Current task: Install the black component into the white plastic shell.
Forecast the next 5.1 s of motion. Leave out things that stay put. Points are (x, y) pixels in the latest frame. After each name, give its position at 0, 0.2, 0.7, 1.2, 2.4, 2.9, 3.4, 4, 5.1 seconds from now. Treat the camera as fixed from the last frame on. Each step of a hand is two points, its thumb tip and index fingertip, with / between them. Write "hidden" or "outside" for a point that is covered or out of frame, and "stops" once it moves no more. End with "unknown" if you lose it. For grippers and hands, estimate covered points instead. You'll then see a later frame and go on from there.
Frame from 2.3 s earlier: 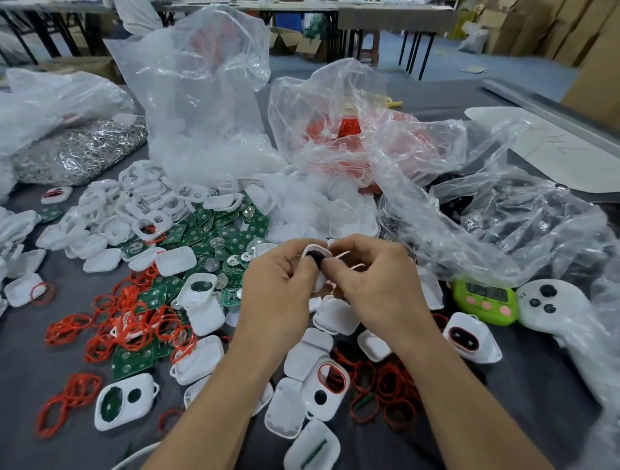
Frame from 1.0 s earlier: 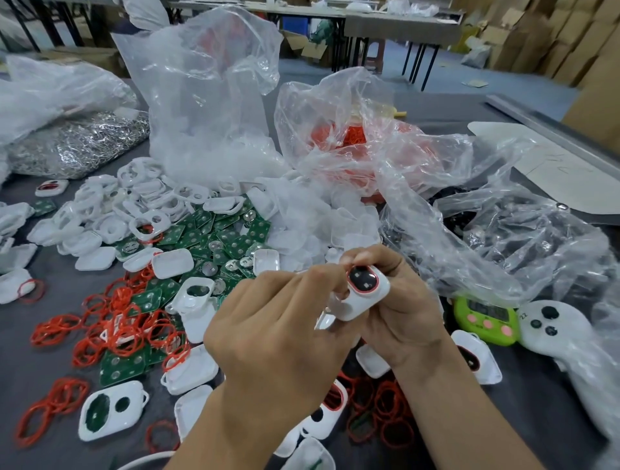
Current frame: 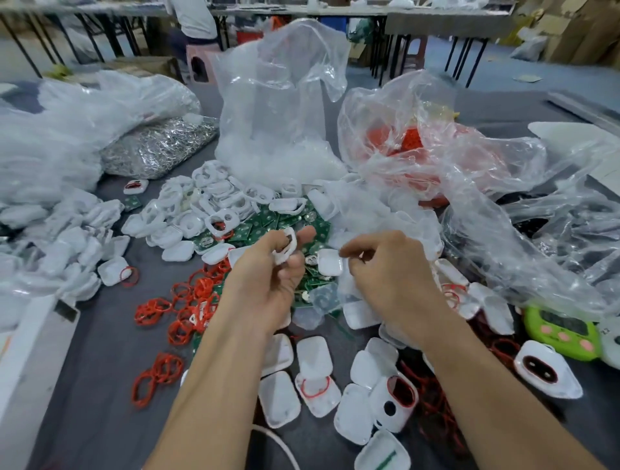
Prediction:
white plastic shell: (285, 246) (295, 247) (330, 264) (342, 258) (315, 246) (354, 268) (362, 264) (369, 265) (374, 268)
black oval component: hidden hidden hidden hidden (319, 241) (354, 261) (363, 256) (370, 257) (376, 264)
left hand: (291, 244)/(289, 238) (306, 244)/(310, 241) (346, 254)/(348, 245) (351, 256)/(362, 243) (320, 242)/(329, 228) (362, 265)/(371, 252) (344, 237)/(376, 248) (373, 244)/(382, 246) (372, 261)/(394, 261)
right hand: (355, 257)/(336, 250) (411, 245)/(389, 236) (399, 278)/(385, 277) (401, 266)/(401, 268) (393, 265)/(395, 263) (381, 265)/(386, 263) (365, 270)/(365, 270) (362, 266)/(377, 268) (377, 270)/(379, 277)

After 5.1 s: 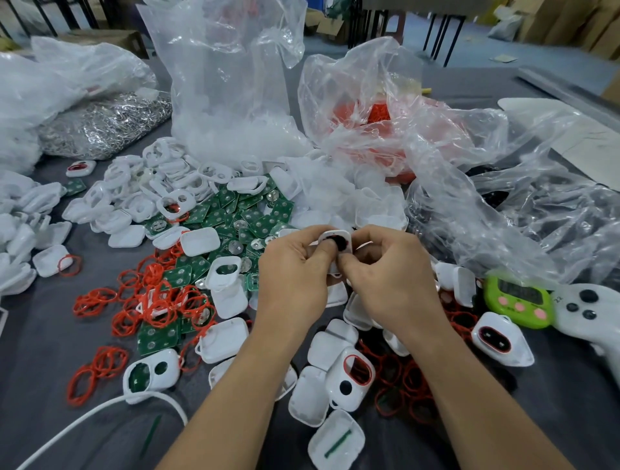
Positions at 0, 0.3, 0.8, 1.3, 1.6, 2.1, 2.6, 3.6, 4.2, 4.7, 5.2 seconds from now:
white plastic shell: (334, 247) (340, 254) (345, 251) (325, 227) (317, 221) (321, 225) (323, 224) (325, 231) (340, 240) (350, 247) (346, 250)
black oval component: (336, 242) (339, 248) (342, 242) (319, 221) (312, 215) (317, 219) (315, 217) (323, 225) (339, 231) (350, 240) (345, 245)
left hand: (332, 240)/(353, 239) (337, 241)/(358, 240) (342, 243)/(367, 239) (313, 224)/(343, 211) (304, 218)/(336, 205) (315, 228)/(335, 206) (325, 229)/(335, 200) (324, 237)/(343, 214) (330, 241)/(351, 224) (340, 252)/(345, 235) (341, 256)/(347, 243)
right hand: (338, 249)/(339, 256) (347, 243)/(343, 263) (348, 234)/(351, 253) (372, 210)/(361, 246) (373, 221)/(366, 236) (329, 246)/(327, 229) (347, 236)/(345, 217) (338, 241)/(326, 230) (348, 239)/(346, 228) (349, 247)/(346, 237) (347, 249)/(347, 241)

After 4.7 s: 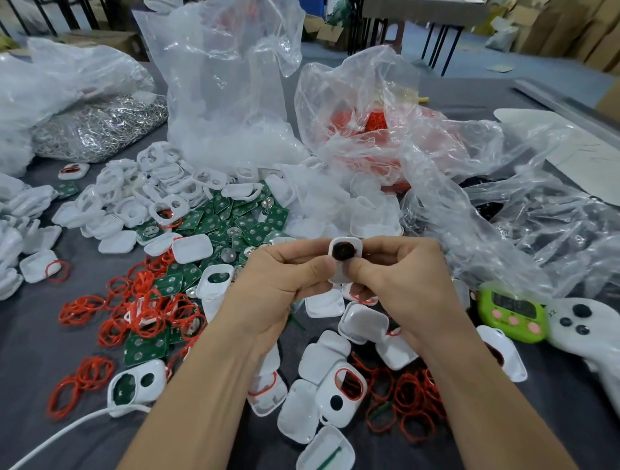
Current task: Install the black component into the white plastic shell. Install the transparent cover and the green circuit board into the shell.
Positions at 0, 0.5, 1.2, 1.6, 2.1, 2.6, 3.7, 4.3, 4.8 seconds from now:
white plastic shell: (344, 258) (339, 261) (339, 264) (338, 271) (335, 263) (341, 253) (233, 201) (295, 231) (301, 232)
black oval component: (344, 251) (338, 255) (339, 254) (337, 259) (331, 252) hidden (227, 198) (290, 225) (294, 226)
left hand: (333, 264)/(339, 245) (334, 267)/(341, 254) (334, 258)/(341, 246) (332, 251)/(346, 249) (315, 236)/(358, 247) (327, 250)/(355, 235) (222, 204)/(244, 186) (287, 232)/(297, 209) (291, 231)/(302, 208)
right hand: (342, 258)/(340, 248) (340, 260)/(340, 251) (341, 259)/(341, 257) (342, 248)/(333, 256) (333, 245)/(324, 249) (346, 239)/(326, 245) (311, 219)/(298, 211) (350, 264)/(343, 236) (350, 284)/(363, 278)

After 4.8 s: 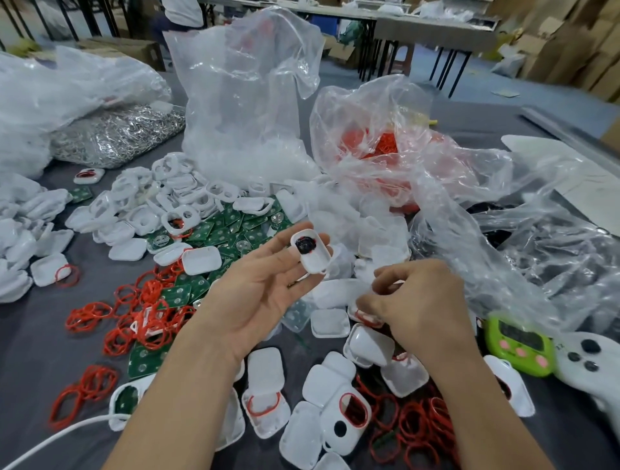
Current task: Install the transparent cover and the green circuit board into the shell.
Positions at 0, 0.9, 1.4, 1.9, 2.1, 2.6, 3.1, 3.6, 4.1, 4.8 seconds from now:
white plastic shell: (311, 251) (324, 261) (334, 264) (333, 264) (337, 271) (342, 276) (336, 271) (313, 267) (300, 259) (249, 228)
black oval component: (305, 244) (320, 255) (329, 256) (328, 255) (334, 262) (340, 267) (332, 262) (311, 260) (297, 251) (244, 223)
transparent plastic cover: hidden (343, 263) (335, 263) (333, 263) (337, 270) (341, 275) (336, 270) (313, 267) (300, 259) (249, 228)
left hand: (302, 250)/(313, 227) (319, 260)/(333, 238) (324, 262)/(339, 239) (321, 261)/(344, 240) (329, 263)/(350, 245) (333, 270)/(355, 254) (330, 269)/(349, 251) (315, 273)/(324, 252) (294, 251)/(310, 244) (237, 218)/(252, 207)
right hand: (357, 305)/(371, 300) (357, 263)/(364, 263) (352, 257)/(356, 262) (358, 255)/(364, 257) (348, 274)/(349, 263) (338, 273)/(353, 273) (356, 257)/(354, 250) (359, 268)/(357, 270) (344, 260)/(337, 261) (284, 253)/(269, 242)

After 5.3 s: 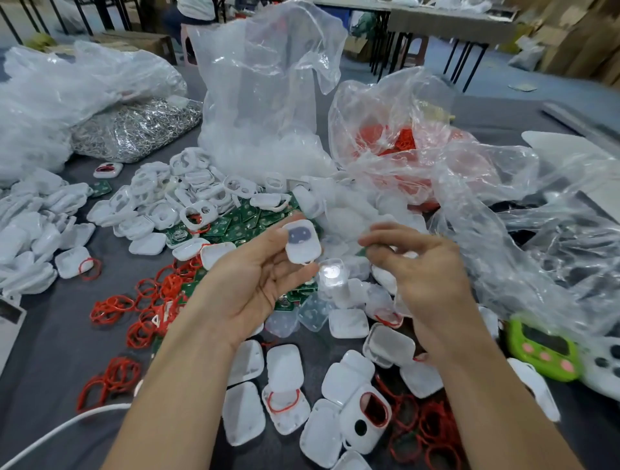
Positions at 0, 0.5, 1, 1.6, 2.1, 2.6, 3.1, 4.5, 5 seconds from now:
white plastic shell: (302, 241) (344, 271) (344, 275) (347, 290) (347, 294) (346, 293) (349, 293) (349, 294) (345, 290)
black oval component: (299, 235) (344, 262) (345, 266) hidden hidden hidden hidden hidden hidden
transparent plastic cover: (302, 241) (344, 270) (344, 274) (345, 293) (345, 293) (346, 292) hidden hidden hidden
green circuit board: (362, 252) (383, 251) (390, 258) (359, 281) (355, 290) (366, 278) (353, 290) (351, 291) (349, 286)
left hand: (289, 231)/(310, 223) (334, 255)/(357, 249) (338, 261)/(358, 254) (341, 269)/(361, 264) (344, 273)/(365, 270) (342, 274)/(360, 269) (343, 274)/(362, 272) (343, 279)/(362, 273) (344, 292)/(362, 271)
right hand: (360, 253)/(358, 240) (389, 263)/(387, 256) (397, 252)/(399, 238) (367, 270)/(370, 266) (362, 274)/(363, 277) (376, 260)/(378, 258) (360, 274)/(361, 277) (357, 269)/(363, 281) (355, 264)/(360, 262)

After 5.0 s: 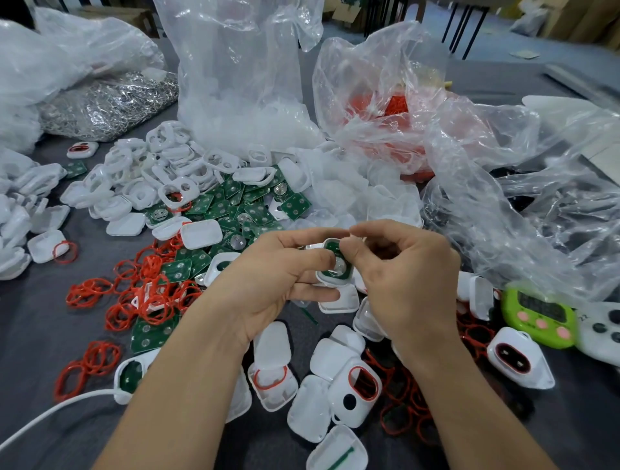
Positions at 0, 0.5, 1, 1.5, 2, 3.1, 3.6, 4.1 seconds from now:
white plastic shell: (333, 264) (335, 250) (340, 251) (337, 238) (334, 236) (335, 249) (342, 251) (346, 259)
green circuit board: (336, 260) (336, 247) (341, 247) (338, 235) (335, 233) (337, 245) (343, 246) (347, 254)
left hand: (332, 266)/(351, 243) (331, 252)/(343, 231) (335, 254)/(347, 233) (334, 240)/(344, 219) (331, 236)/(340, 216) (337, 238)/(347, 229) (338, 246)/(347, 229) (340, 253)/(353, 232)
right hand: (342, 236)/(347, 234) (350, 251)/(343, 232) (352, 255)/(346, 237) (348, 255)/(345, 223) (350, 249)/(345, 223) (343, 243)/(341, 228) (349, 241)/(348, 227) (354, 242)/(356, 228)

